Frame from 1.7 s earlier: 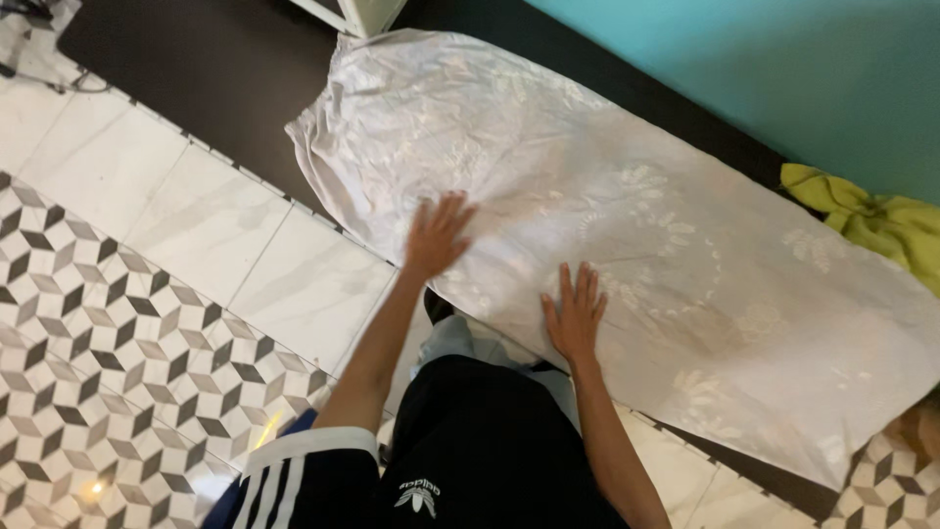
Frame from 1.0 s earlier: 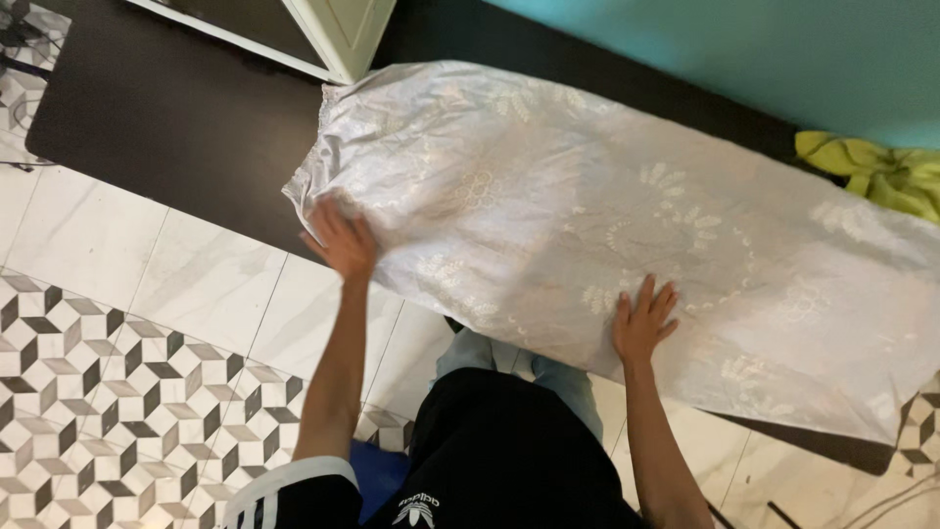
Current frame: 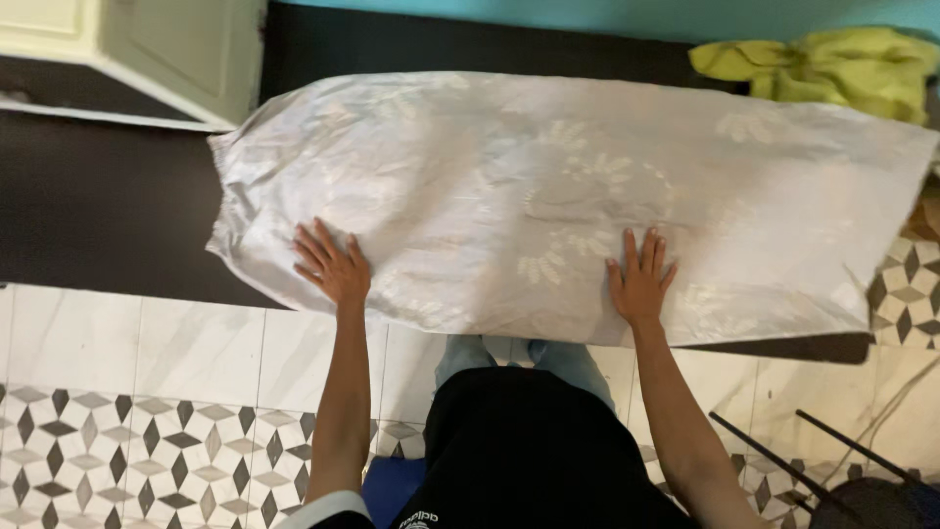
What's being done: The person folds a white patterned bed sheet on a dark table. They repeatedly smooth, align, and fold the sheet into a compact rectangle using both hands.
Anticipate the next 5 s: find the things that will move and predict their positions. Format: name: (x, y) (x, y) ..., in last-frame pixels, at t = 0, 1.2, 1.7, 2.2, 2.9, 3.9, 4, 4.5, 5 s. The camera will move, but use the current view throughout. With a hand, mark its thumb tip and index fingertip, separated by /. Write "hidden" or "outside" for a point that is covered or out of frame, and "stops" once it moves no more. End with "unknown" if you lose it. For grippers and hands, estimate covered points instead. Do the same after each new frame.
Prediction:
left hand: (353, 235)/(318, 219) (599, 283)/(593, 249) (511, 261)/(488, 231) (548, 230)/(518, 209) (799, 215)/(794, 172) (801, 139)/(787, 102) (833, 151)/(827, 111) (846, 284)/(860, 239) (846, 318)/(874, 268)
right hand: (610, 264)/(629, 233) (642, 297)/(660, 262) (689, 305)/(713, 277) (776, 320)/(811, 306) (803, 230)/(835, 190) (869, 215)/(898, 190) (855, 241)/(883, 219) (833, 256)/(832, 257) (865, 253)/(853, 238)

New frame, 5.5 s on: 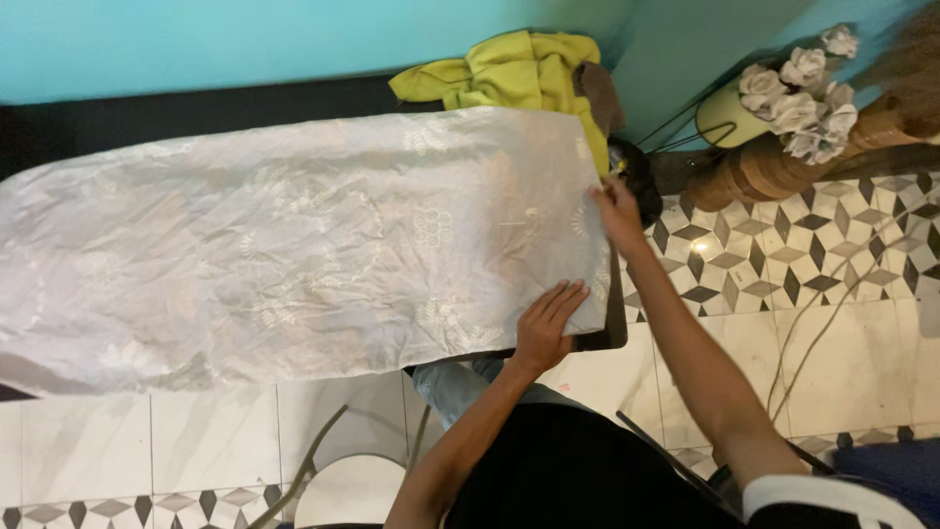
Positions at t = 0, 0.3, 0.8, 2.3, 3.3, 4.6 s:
white patterned bed sheet: (294, 250) (292, 249) (300, 245) (205, 282) (126, 314) (234, 254)
left hand: (569, 325)/(584, 287) (564, 328)/(588, 288) (567, 327)/(591, 289) (217, 403)/(227, 385) (132, 434)/(143, 421) (531, 341)/(536, 333)
right hand: (592, 190)/(595, 179) (574, 127)/(583, 116) (569, 113)/(574, 115) (240, 147)/(247, 149) (115, 169)/(125, 172) (521, 70)/(509, 78)

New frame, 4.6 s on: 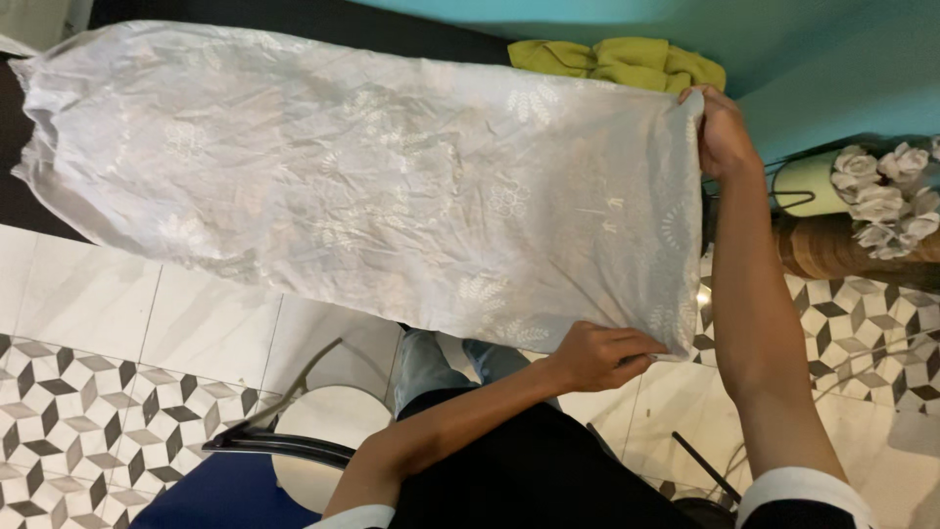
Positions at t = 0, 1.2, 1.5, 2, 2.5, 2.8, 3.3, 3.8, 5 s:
white patterned bed sheet: (374, 184) (361, 189) (349, 179) (335, 188) (335, 188) (335, 188) (271, 167) (266, 175) (203, 183)
left hand: (647, 357)/(656, 352) (315, 271)/(322, 257) (231, 272)/(225, 255) (216, 283)/(196, 264) (229, 255)/(212, 222) (172, 242)/(149, 206) (68, 224)/(47, 195) (68, 178)/(34, 159) (50, 257)/(49, 236)
right hand: (695, 94)/(681, 98) (542, 171)/(581, 146) (417, 201)/(439, 168) (337, 237)/(341, 200) (266, 247)/(266, 208) (230, 215)/(227, 174) (161, 112)/(169, 66) (165, 105)/(188, 73) (159, 219)/(113, 173)

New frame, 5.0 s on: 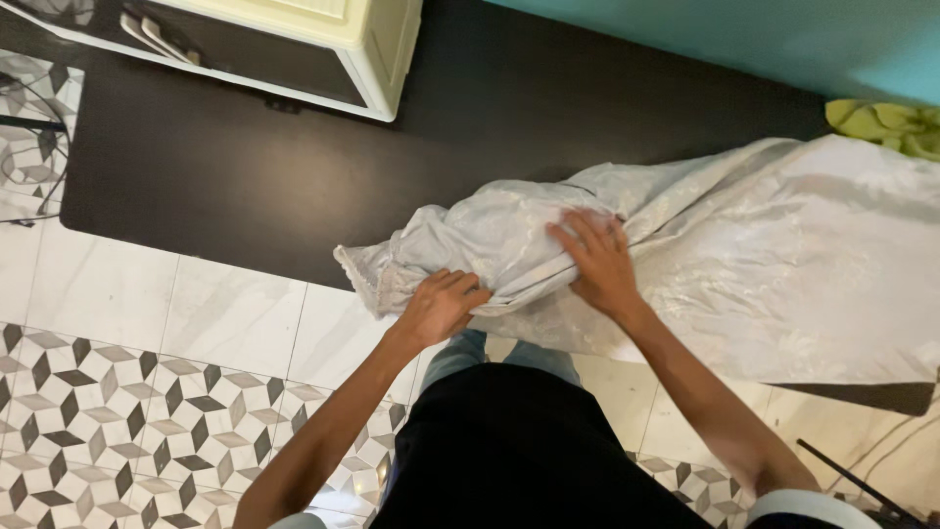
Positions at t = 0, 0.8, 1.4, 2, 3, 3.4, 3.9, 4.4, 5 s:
white patterned bed sheet: (668, 250) (688, 269) (681, 232) (676, 236) (673, 227) (679, 226) (667, 212) (668, 225) (668, 225)
left hand: (468, 315)/(486, 296) (425, 247)/(442, 225) (464, 236)/(455, 198) (375, 239)/(323, 230) (436, 285)/(431, 279) (443, 275)/(439, 271) (415, 276)/(393, 268) (484, 262)/(471, 224) (402, 183)/(394, 158)
right hand: (575, 276)/(552, 230) (684, 221)/(683, 186) (679, 290)/(710, 267) (587, 299)/(613, 265) (599, 301)/(616, 268) (640, 324)/(660, 293) (681, 318)/(710, 295) (591, 285)/(607, 250) (677, 245)/(713, 223)

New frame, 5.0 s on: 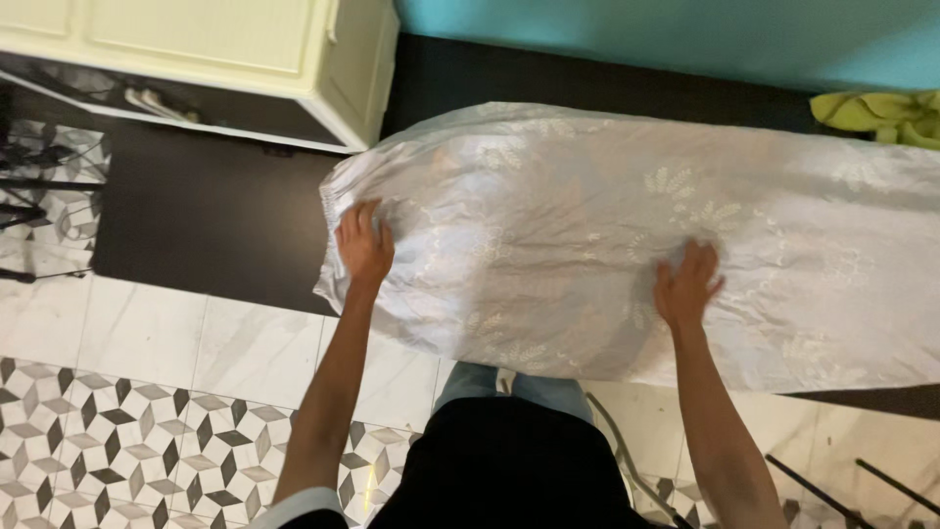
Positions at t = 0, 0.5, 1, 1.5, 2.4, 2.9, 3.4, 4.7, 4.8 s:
white patterned bed sheet: (646, 247) (646, 247) (649, 247) (640, 259) (655, 273) (646, 273) (654, 270) stops
left hand: (385, 223)/(376, 202) (450, 140)/(436, 108) (439, 112)/(433, 114) (448, 116)/(432, 119) (405, 150)/(411, 131) (425, 140)/(429, 113) (559, 172)/(553, 139) (594, 258)/(591, 225) (594, 257)/(589, 225)
right hand: (658, 262)/(692, 238) (567, 157)/(577, 112) (564, 117)/(566, 112) (560, 120)/(558, 119) (646, 133)/(658, 132) (668, 135)/(677, 132) (622, 201)/(622, 170) (664, 309)/(684, 278) (699, 317)/(718, 288)

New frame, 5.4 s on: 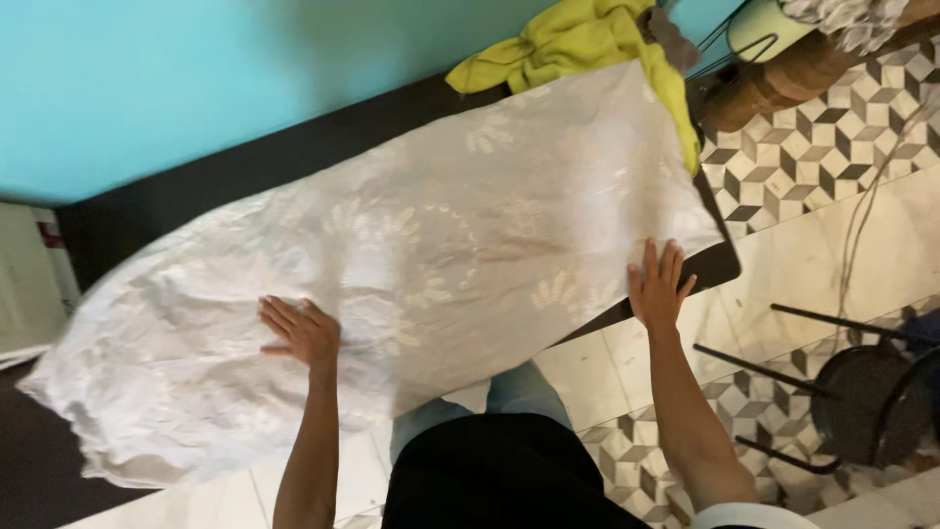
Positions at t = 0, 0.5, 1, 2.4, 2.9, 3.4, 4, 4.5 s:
white patterned bed sheet: (404, 279) (404, 279) (404, 279) (416, 279) (404, 274) (384, 288) (346, 282) (331, 290)
left hand: (308, 298)/(270, 296) (495, 224)/(470, 196) (491, 217)/(474, 188) (635, 208)/(611, 168) (627, 210)/(606, 171) (597, 176)/(548, 144) (303, 215)/(312, 221) (363, 333)/(343, 330)
right hand: (631, 266)/(652, 241) (540, 239)/(546, 198) (584, 169)/(587, 128) (678, 207)/(702, 194) (688, 184)/(681, 175) (560, 258)/(563, 237) (465, 357)/(458, 347) (454, 292)/(449, 245)

